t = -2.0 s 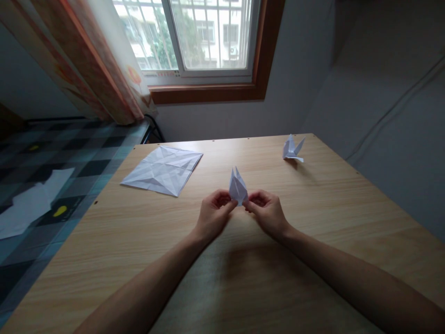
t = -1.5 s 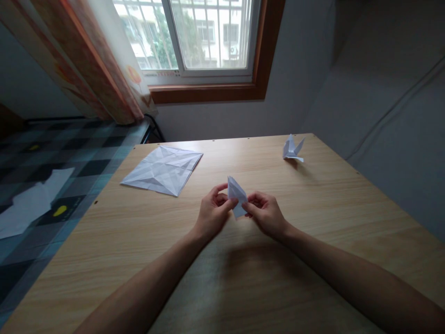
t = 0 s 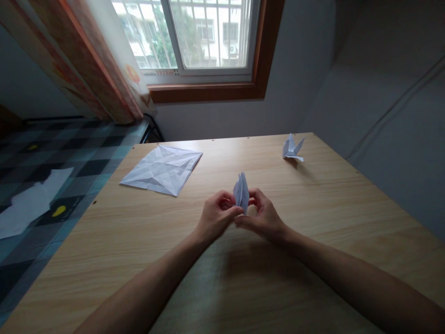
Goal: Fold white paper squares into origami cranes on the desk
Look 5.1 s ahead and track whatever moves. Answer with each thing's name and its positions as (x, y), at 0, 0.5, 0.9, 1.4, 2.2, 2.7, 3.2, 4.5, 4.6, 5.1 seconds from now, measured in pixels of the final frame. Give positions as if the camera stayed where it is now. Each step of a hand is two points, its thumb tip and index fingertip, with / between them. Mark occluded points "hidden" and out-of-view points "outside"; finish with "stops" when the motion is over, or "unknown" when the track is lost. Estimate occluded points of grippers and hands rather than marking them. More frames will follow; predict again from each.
white origami crane: (241, 194) (241, 192) (241, 189) (235, 199) (237, 214) (236, 213) (235, 208) (241, 200) (244, 198) (240, 205)
left hand: (243, 210)/(233, 206) (242, 209)/(233, 206) (236, 200)/(227, 196) (241, 205)/(236, 198) (242, 203)/(243, 208) (239, 201)/(240, 208) (243, 206)/(236, 205) (236, 203)/(231, 199) (241, 208)/(235, 207) (247, 217)/(241, 217)
right hand: (235, 219)/(240, 199) (235, 216)/(242, 198) (243, 202)/(248, 195) (243, 209)/(243, 206) (247, 206)/(251, 199) (247, 205)/(251, 207) (244, 205)/(248, 205) (250, 192)/(255, 199) (252, 192)/(257, 199) (240, 217)/(244, 210)

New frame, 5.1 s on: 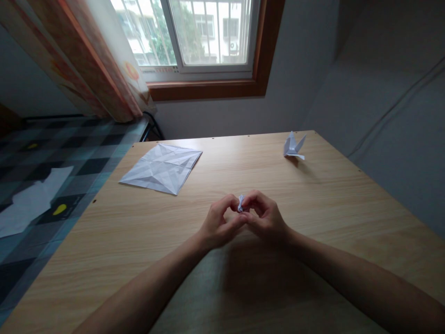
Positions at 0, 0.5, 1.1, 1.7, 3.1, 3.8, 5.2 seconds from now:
white origami crane: (241, 204) (244, 204) (242, 182) (242, 182) (289, 154) (290, 158) (292, 158)
creased white paper square: (163, 167) (163, 167) (163, 167) (163, 167) (164, 165) (172, 164) (204, 158)
stack of white paper squares: (165, 170) (165, 170) (165, 170) (165, 170) (165, 170) (172, 167) (203, 207)
left hand: (247, 216)/(241, 216) (237, 203)/(236, 210) (215, 185)/(213, 193) (213, 184)/(212, 192) (182, 181)/(175, 185) (169, 186)/(174, 170) (180, 157)/(179, 170)
right hand: (240, 216)/(244, 209) (252, 196)/(252, 199) (268, 174)/(276, 175) (266, 175)/(274, 174) (294, 165)/(303, 159) (295, 167)/(305, 160) (285, 172)/(288, 166)

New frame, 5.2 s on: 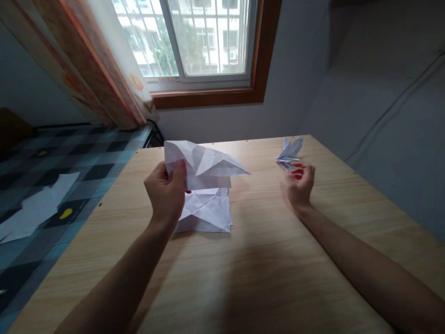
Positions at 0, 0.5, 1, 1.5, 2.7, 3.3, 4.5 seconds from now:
creased white paper square: (203, 164) (176, 156) (189, 161) (249, 194) (248, 218) (252, 216) (238, 198)
stack of white paper squares: (202, 210) (184, 195) (166, 181) stops
left hand: (181, 163)/(181, 176) (162, 155)/(160, 161) (173, 162)/(168, 164) (229, 200)/(223, 196) (238, 231)/(230, 194) (232, 243)/(232, 195) (214, 210)/(199, 186)
right hand: (281, 175)/(284, 170) (198, 228)/(195, 205) (213, 195)/(207, 183) (262, 171)/(262, 168) (252, 225)/(249, 187) (285, 211)/(268, 192) (272, 203)/(278, 210)

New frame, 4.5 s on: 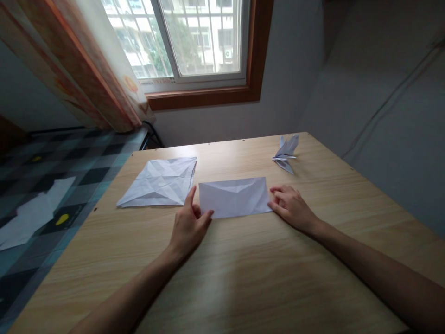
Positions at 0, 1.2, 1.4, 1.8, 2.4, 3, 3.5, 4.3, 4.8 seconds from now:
left hand: (211, 211)/(195, 186) (234, 212)/(228, 188) (235, 210)/(227, 189) (228, 211)/(218, 189) (244, 233)/(247, 216) (244, 231)/(240, 220) (239, 223)/(233, 222) (233, 219)/(231, 223) (232, 222)/(228, 224)
right hand: (269, 202)/(276, 208) (222, 214)/(225, 186) (232, 212)/(233, 187) (246, 213)/(248, 185) (250, 220)/(247, 203) (254, 230)/(252, 234) (260, 227)/(257, 229) (253, 230)/(249, 226) (254, 222)/(252, 213)

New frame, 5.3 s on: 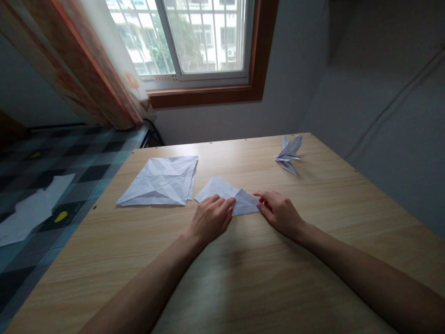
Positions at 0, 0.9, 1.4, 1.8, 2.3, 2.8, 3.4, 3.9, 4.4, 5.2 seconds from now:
creased white paper square: (229, 197) (227, 199) (225, 200) (225, 181) (247, 213) (247, 212) (245, 210) (242, 203) (241, 202) (244, 204)
left hand: (231, 209)/(235, 202) (239, 219)/(242, 199) (237, 216)/(237, 209) (226, 194)/(224, 206) (233, 205)/(227, 211) (235, 214)/(241, 199) (231, 210)/(227, 190) (246, 227)/(239, 228) (243, 219)/(249, 205) (238, 219)/(241, 197)
right hand: (259, 203)/(253, 197) (266, 216)/(259, 214) (266, 210)/(258, 209) (257, 224)/(271, 178) (257, 206)/(249, 200) (247, 252)/(239, 213) (267, 235)/(258, 231) (263, 212)/(254, 199) (254, 204)/(247, 197) (275, 211)/(269, 215)

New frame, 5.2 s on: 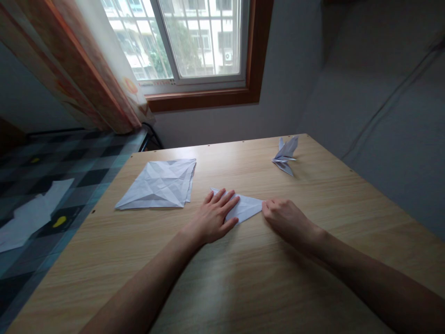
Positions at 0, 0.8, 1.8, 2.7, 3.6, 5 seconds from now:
left hand: (236, 220)/(239, 199) (230, 202)/(227, 206) (253, 220)/(233, 186) (253, 227)/(236, 187) (224, 209)/(239, 199) (236, 225)/(234, 203)
right hand: (272, 212)/(267, 216) (263, 207)/(262, 186) (250, 205)/(252, 208) (250, 210)/(248, 200) (259, 207)/(245, 205) (253, 219)/(253, 193)

